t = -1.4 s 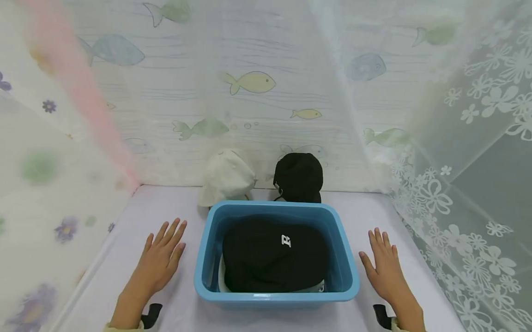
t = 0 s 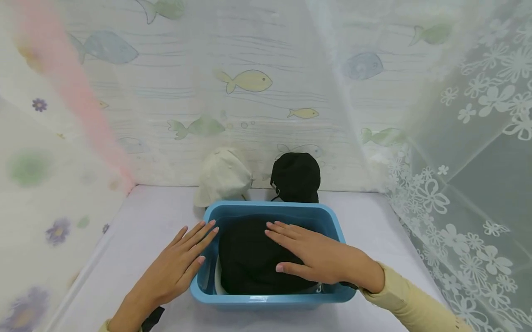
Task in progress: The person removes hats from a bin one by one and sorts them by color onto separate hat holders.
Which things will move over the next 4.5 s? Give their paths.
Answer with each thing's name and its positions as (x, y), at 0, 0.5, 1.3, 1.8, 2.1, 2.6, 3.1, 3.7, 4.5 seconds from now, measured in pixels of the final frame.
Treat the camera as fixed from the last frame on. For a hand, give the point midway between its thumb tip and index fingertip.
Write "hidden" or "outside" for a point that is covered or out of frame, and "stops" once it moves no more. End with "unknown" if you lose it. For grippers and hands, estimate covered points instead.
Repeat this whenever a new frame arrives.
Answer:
black cap with white letter logo: (264, 255) (264, 255) (270, 262) (271, 258) (272, 254) (274, 253) (276, 251) (277, 247) (293, 204)
right hand: (269, 248) (240, 240) (234, 247) (240, 244) (243, 242) (252, 238) (261, 233) (272, 221) (301, 179)

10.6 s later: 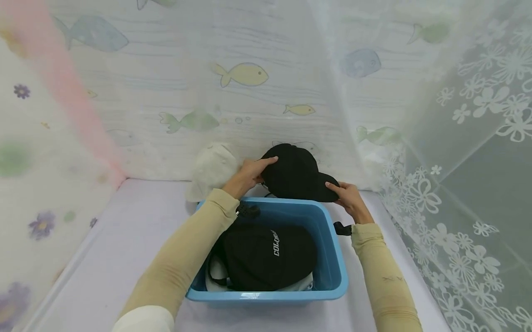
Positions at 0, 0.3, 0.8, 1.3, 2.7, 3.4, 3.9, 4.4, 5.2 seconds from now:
left hand: (267, 160) (266, 163) (266, 164) (268, 166) (288, 168) (243, 214) (210, 242) (206, 246) (207, 245)
right hand: (325, 184) (323, 185) (321, 185) (320, 187) (334, 165) (276, 209) (239, 234) (219, 240) (221, 252)

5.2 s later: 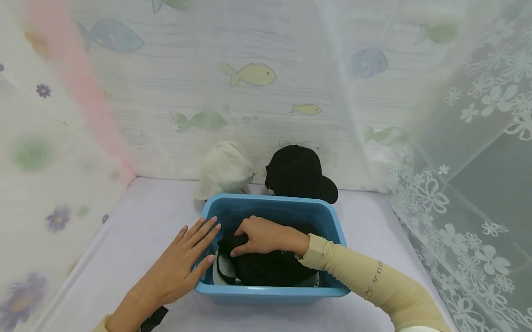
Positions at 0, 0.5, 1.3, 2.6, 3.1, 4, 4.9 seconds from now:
black cap with white Colorado text: (269, 260) (269, 257) (270, 252) (273, 243) (280, 235) (289, 213) (301, 161)
right hand: (228, 248) (232, 247) (237, 238) (257, 222) (270, 213) (292, 187) (306, 136)

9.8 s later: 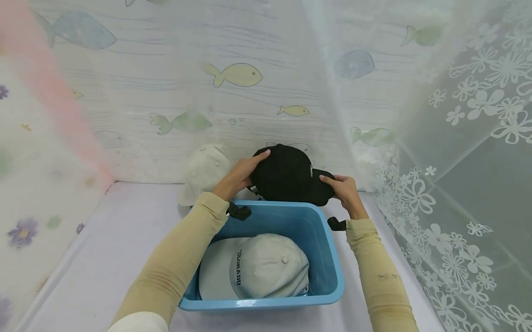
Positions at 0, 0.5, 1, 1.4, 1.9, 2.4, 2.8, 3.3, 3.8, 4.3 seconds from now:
black cap with white Colorado text: (288, 173) (287, 175) (289, 178) (289, 178) (288, 177) (291, 179) (296, 182) stops
left hand: (265, 157) (259, 162) (260, 167) (260, 168) (258, 168) (261, 163) (284, 163) (277, 179) (294, 219) (296, 241)
right hand: (322, 176) (320, 180) (321, 184) (318, 187) (316, 187) (328, 186) (331, 190) (325, 224) (316, 267) (317, 271)

